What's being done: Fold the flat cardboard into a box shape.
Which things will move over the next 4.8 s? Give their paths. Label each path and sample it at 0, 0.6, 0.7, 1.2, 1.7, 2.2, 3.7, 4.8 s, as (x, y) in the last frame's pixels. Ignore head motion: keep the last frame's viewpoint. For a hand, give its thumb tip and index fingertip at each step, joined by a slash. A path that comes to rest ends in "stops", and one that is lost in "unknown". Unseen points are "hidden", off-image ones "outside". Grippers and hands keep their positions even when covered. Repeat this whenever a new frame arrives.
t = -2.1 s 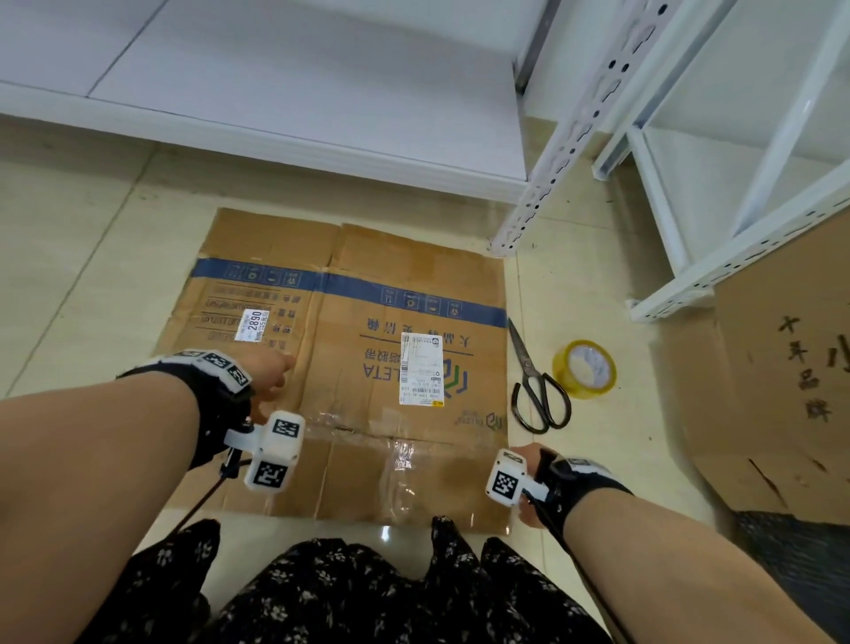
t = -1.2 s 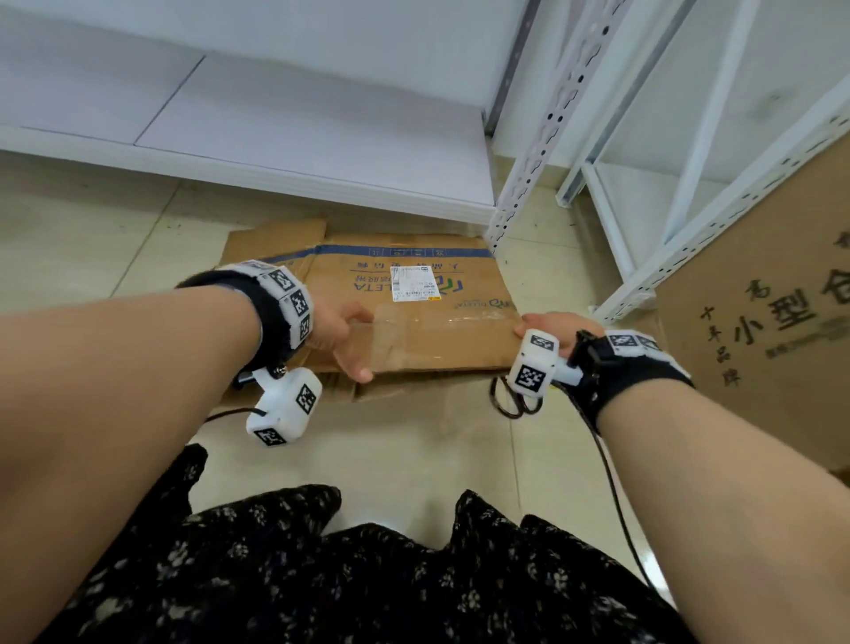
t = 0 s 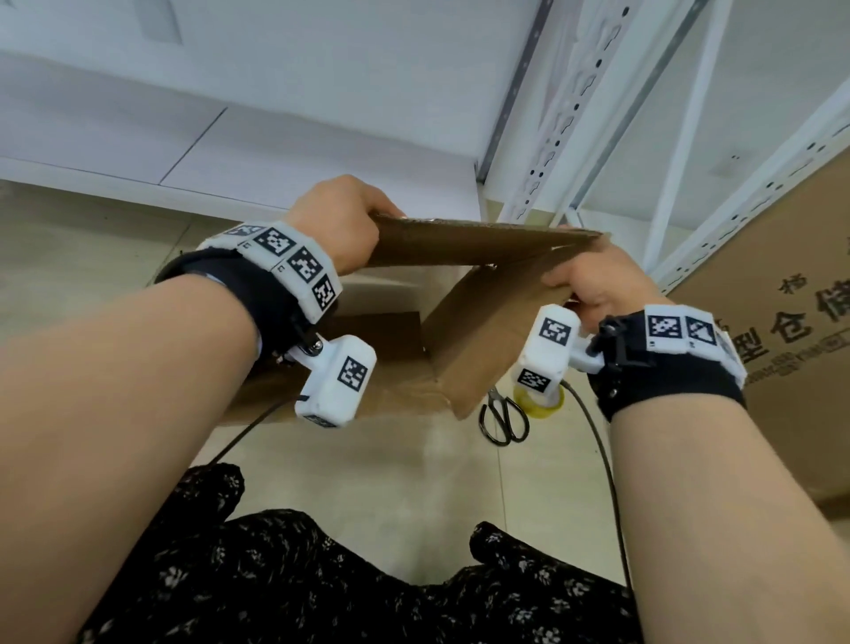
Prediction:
brown cardboard box: (405, 321) (421, 352) (420, 357) (418, 343) (417, 336) (401, 291) (406, 272) (401, 302)
left hand: (358, 223)/(403, 211) (382, 226)/(417, 219) (387, 234)/(417, 227) (317, 251)/(243, 253) (277, 245)/(275, 247) (263, 236)/(277, 221) (343, 331)/(344, 317) (379, 317)/(365, 281)
right hand: (541, 287)/(545, 247) (563, 305)/(573, 264) (566, 298)/(571, 285) (587, 248)/(601, 253) (552, 335)/(575, 339) (529, 300)/(545, 219) (531, 281)/(525, 270) (471, 330)/(484, 311)

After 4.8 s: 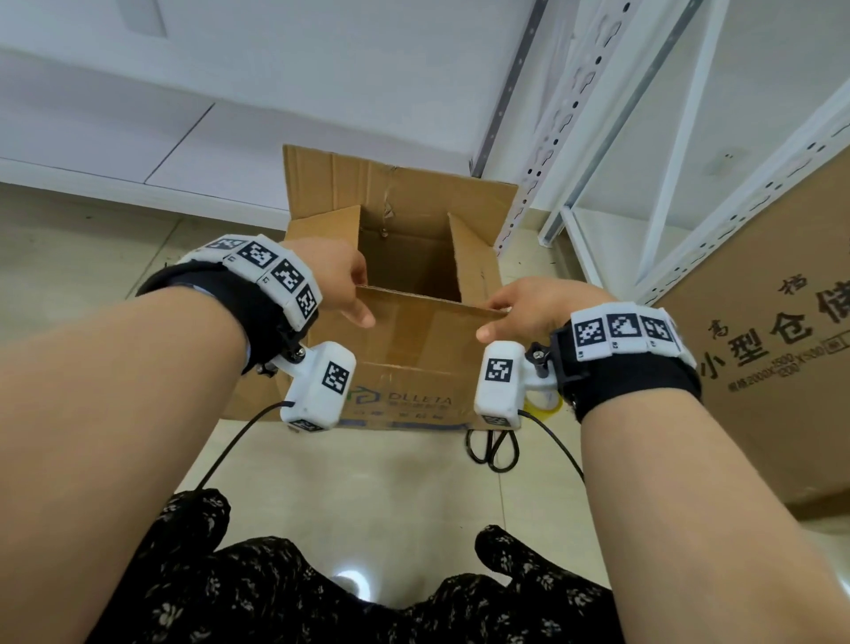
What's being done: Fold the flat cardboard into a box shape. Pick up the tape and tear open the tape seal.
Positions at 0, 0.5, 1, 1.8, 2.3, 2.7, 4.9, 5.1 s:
brown cardboard box: (398, 305) (416, 308) (401, 333) (395, 328) (389, 345) (385, 345) (369, 288) (358, 313)
left hand: (377, 322)/(362, 285) (402, 299)/(384, 261) (366, 324)/(355, 287) (345, 359)/(352, 297) (349, 347)/(351, 306) (359, 349)/(378, 299) (467, 343)/(455, 290) (475, 336)/(460, 286)
right hand: (473, 335)/(486, 315) (468, 317)/(491, 309) (456, 347)/(474, 329) (491, 255)/(514, 213) (462, 300)/(459, 292) (453, 335)/(450, 322) unknown

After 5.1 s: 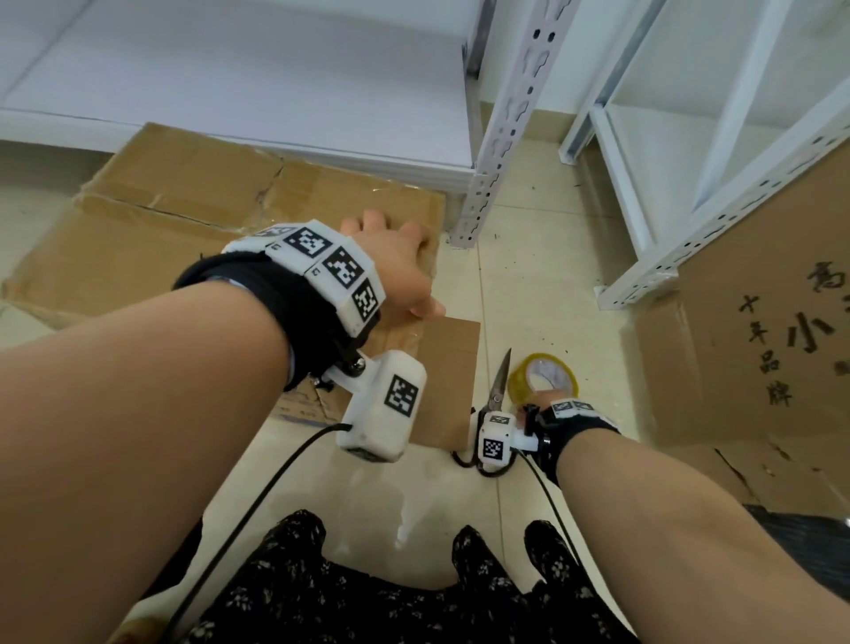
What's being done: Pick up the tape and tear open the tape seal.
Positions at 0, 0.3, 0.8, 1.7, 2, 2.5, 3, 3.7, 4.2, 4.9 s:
roll of yellowish clear tape: (543, 381) (547, 294) (417, 204) (304, 246) (316, 254) (347, 258) (337, 266) (340, 256) (348, 219) (447, 248)
left hand: (442, 310)/(424, 232) (416, 275)/(403, 231) (334, 222)/(315, 171) (330, 299)/(318, 221) (316, 293)/(316, 223) (349, 275)/(349, 230) (312, 297)/(334, 241) (352, 205)/(347, 189) (317, 115)/(323, 120) (307, 127)/(326, 131)
right hand: (528, 402)/(530, 398) (555, 311)/(546, 310) (446, 218)/(439, 226) (364, 195)/(338, 212) (383, 171)/(357, 194) (396, 194)/(391, 200) (397, 249)/(374, 244) (381, 224)/(369, 231) (324, 212)/(377, 208) (382, 206)/(389, 180)

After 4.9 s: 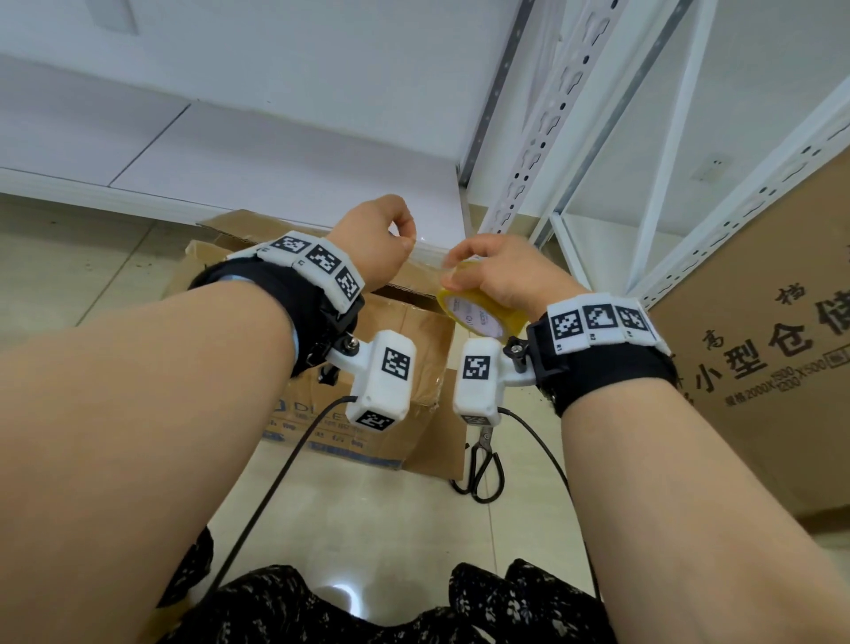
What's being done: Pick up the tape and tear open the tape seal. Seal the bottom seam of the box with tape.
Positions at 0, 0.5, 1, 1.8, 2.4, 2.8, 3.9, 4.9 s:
brown cardboard box: (332, 339) (333, 335) (332, 333) (379, 363) (418, 377) stops
roll of yellowish clear tape: (481, 303) (501, 297) (424, 300) (471, 319) (423, 305) (399, 313) (365, 275) (365, 261)
left hand: (404, 232)/(411, 235) (293, 315)/(288, 235) (294, 338)/(283, 282) (300, 333)/(266, 292) (333, 341)/(334, 289) (355, 297)/(353, 271) (291, 275)/(300, 279) (312, 268)/(320, 274)
right hand: (441, 277)/(443, 262) (477, 241)/(471, 250) (417, 251)/(403, 258) (450, 284)/(444, 290) (409, 256)/(399, 268) (372, 267)/(366, 282) (375, 281)/(380, 256) (381, 267)/(387, 260)

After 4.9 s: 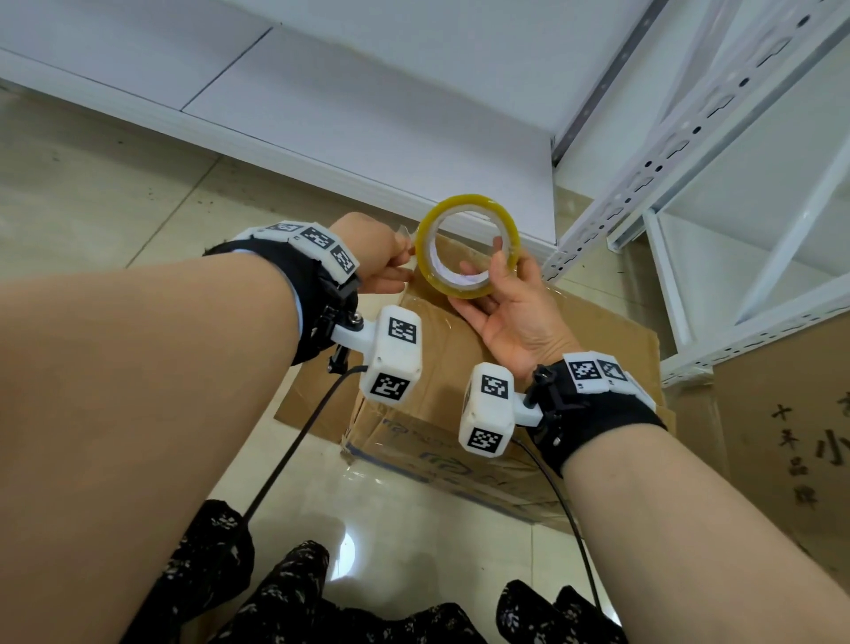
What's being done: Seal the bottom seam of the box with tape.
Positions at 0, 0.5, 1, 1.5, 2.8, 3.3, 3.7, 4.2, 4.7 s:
roll of yellowish clear tape: (466, 246) (458, 251) (465, 248) (453, 267) (459, 278) (463, 282) (466, 283) (469, 282) (473, 287)
left hand: (406, 246)/(418, 256) (394, 260)/(413, 265) (389, 252)/(409, 258) (333, 260)/(355, 266) unknown
right hand: (486, 258)/(490, 248) (485, 256)/(481, 249) (496, 252)/(483, 253) (457, 307)/(479, 248) (473, 282)/(492, 252) (477, 286)/(495, 252) (479, 289)/(495, 253) (480, 288)/(497, 256) (485, 294)/(499, 261)

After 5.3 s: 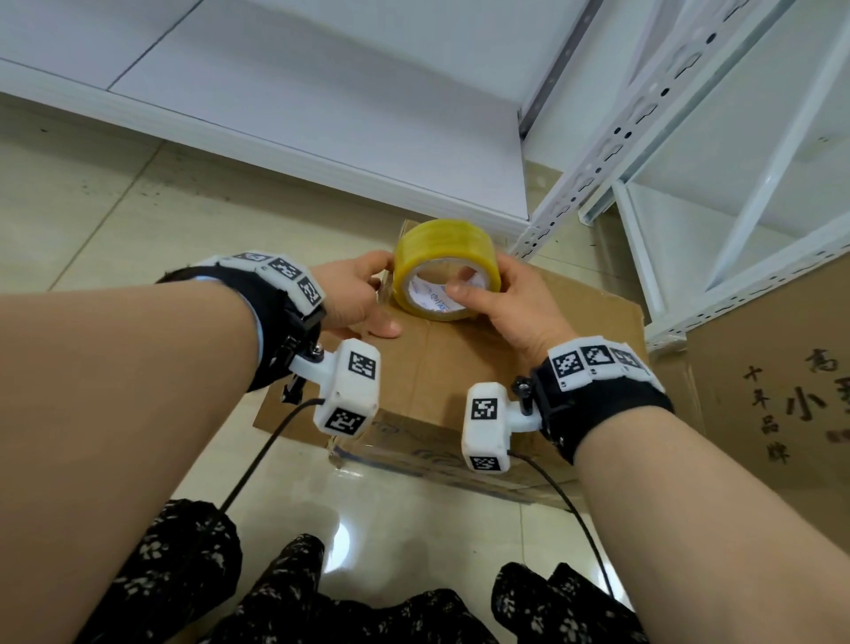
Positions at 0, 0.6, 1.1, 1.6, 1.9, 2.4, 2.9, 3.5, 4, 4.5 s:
brown cardboard box: (485, 368) (425, 354) (427, 356) (428, 360) (414, 354) (415, 355) (425, 353) stops
roll of yellowish clear tape: (446, 270) (370, 243) (402, 252) (433, 278) (413, 267) (416, 264) (456, 279) (447, 277) (451, 276) (482, 289)
left hand: (402, 337)/(414, 273) (327, 307)/(343, 250) (334, 306)/(351, 253) (329, 298)/(350, 244) (313, 268)/(333, 212) (358, 304)/(340, 231) (361, 298)/(342, 228) (403, 350)/(382, 253) (419, 366)/(392, 258) (421, 357)/(391, 259)
right hand: (446, 286)/(457, 268) (370, 250)/(383, 236) (410, 286)/(423, 253) (450, 306)/(442, 273) (425, 296)/(423, 255) (426, 292)/(434, 244) (464, 313)/(470, 261) (453, 309)/(460, 251) (468, 310)/(471, 264) (500, 310)/(502, 272)

